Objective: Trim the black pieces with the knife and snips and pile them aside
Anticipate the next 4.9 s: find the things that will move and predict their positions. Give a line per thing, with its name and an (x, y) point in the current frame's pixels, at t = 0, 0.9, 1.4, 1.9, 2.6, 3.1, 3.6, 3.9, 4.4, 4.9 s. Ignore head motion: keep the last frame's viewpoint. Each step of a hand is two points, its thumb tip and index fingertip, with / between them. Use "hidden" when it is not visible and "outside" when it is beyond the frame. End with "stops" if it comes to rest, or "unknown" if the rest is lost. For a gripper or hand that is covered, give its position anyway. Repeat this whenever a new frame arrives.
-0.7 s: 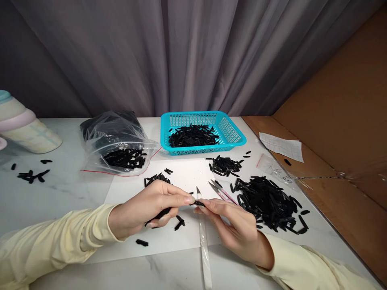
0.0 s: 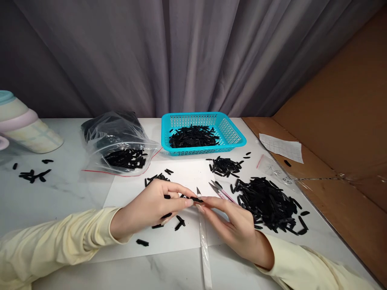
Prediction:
small black plastic piece: hidden hidden (175, 199) (198, 204) stops
left hand: (193, 200)/(196, 200) (182, 181)/(186, 182) (184, 187)/(188, 187) (192, 209)/(200, 202) (193, 206)/(195, 214) (193, 205)/(194, 212) (193, 209)/(196, 205) stops
right hand: (206, 208)/(200, 202) (194, 152)/(190, 153) (179, 200)/(179, 207) (206, 204)/(205, 207) (205, 207)/(203, 208) (204, 208)/(204, 210) (202, 208)/(202, 208) (203, 209)/(202, 206) (203, 207)/(204, 205) (203, 210)/(203, 207)

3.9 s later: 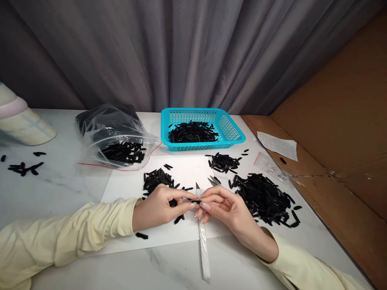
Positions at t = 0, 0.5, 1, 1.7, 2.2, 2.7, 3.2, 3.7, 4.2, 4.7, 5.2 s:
small black plastic piece: (197, 201) (197, 201) (198, 201) (199, 203) (197, 203) (208, 130) hidden hidden hidden hidden hidden
small black plastic piece: hidden hidden hidden hidden hidden hidden hidden (179, 192) (196, 197) stops
left hand: (194, 203)/(198, 200) (194, 204)/(198, 201) (193, 203)/(196, 201) (193, 205)/(199, 201) (191, 207)/(200, 202) (183, 172)/(189, 176) (176, 166)/(186, 175) (184, 174)/(185, 190) (191, 194)/(194, 197) (189, 198)/(195, 195) (187, 200)/(195, 196)
right hand: (203, 203)/(203, 201) (204, 201)/(204, 199) (204, 204)/(204, 201) (203, 208)/(204, 202) (203, 204)/(203, 204) (211, 133)/(215, 128) (167, 198)/(171, 204) (189, 191)/(182, 193) (216, 211)/(197, 201) (205, 205)/(200, 199) (200, 205)/(202, 197)

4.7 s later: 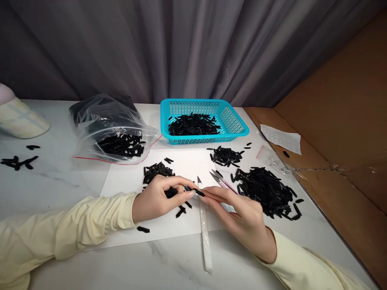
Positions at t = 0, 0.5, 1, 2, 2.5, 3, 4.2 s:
white-handled craft knife: (204, 222) (204, 222) (204, 222) (204, 222) (204, 222) (204, 222) (266, 181)
right hand: (208, 199)/(203, 193) (203, 200)/(205, 192) (205, 198)/(207, 193) (206, 198)/(209, 189) (205, 199)/(209, 188) (209, 197)/(204, 192) (214, 190)/(214, 197)

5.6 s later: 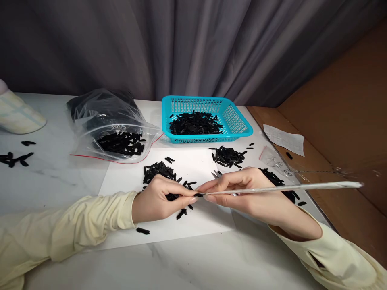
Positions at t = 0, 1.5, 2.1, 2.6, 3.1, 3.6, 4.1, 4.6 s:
white-handled craft knife: (275, 189) (249, 229) (281, 211) (216, 231) (211, 232) (245, 222) (281, 194) (259, 195)
small black plastic piece: (198, 195) (196, 187) (196, 190) (195, 189) (194, 187) (196, 185) (197, 186) (197, 175)
left hand: (194, 198)/(201, 199) (192, 190)/(194, 196) (193, 192)/(196, 196) (191, 188)/(193, 196) (192, 188)/(198, 191) (194, 189)/(197, 190) (193, 190)/(197, 191) (195, 178)/(200, 173)
right hand: (208, 197)/(216, 206) (207, 194)/(202, 203) (206, 192)/(214, 207) (210, 206)/(198, 207) (210, 203)/(199, 208) (213, 187)/(207, 193) (204, 188)/(217, 201) (223, 173)/(217, 175)

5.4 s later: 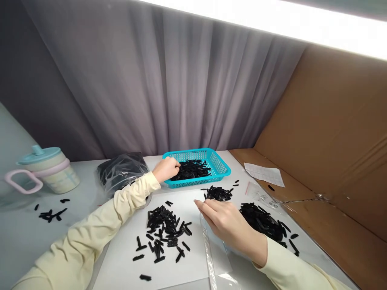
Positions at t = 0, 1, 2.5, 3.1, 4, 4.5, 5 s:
small black plastic piece: hidden (195, 214) (200, 215) (200, 210) (197, 213) (203, 219) (202, 220)
left hand: (181, 167)/(185, 167) (196, 210)/(208, 206) (198, 209)/(202, 215) (198, 205)/(201, 210) (200, 205)/(196, 223) (205, 214)/(201, 230) (201, 215)/(184, 223)
right hand: (204, 207)/(196, 206) (195, 215)/(201, 223) (206, 218)/(208, 233) (201, 217)/(204, 220) (196, 218)/(197, 212) (208, 221)/(201, 217) (211, 224)/(201, 219)

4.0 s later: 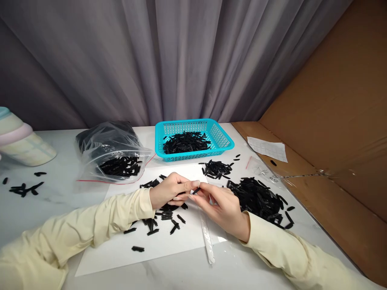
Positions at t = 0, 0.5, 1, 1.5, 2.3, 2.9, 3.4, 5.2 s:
small black plastic piece: (196, 190) (203, 196) (201, 197) (201, 200) (204, 198) (203, 199) (204, 200) (203, 203)
left hand: (200, 182)/(194, 200) (206, 192)/(200, 207) (200, 192)/(181, 201) (198, 196)/(194, 206) (200, 196)/(176, 202) (200, 197)/(177, 204) (201, 199)/(189, 208) unknown
right hand: (195, 196)/(196, 189) (210, 200)/(201, 195) (213, 202)/(201, 197) (213, 205)/(202, 200) (211, 204)/(202, 196) (210, 205)/(200, 201) (210, 206)/(201, 197) (204, 209)/(210, 211)

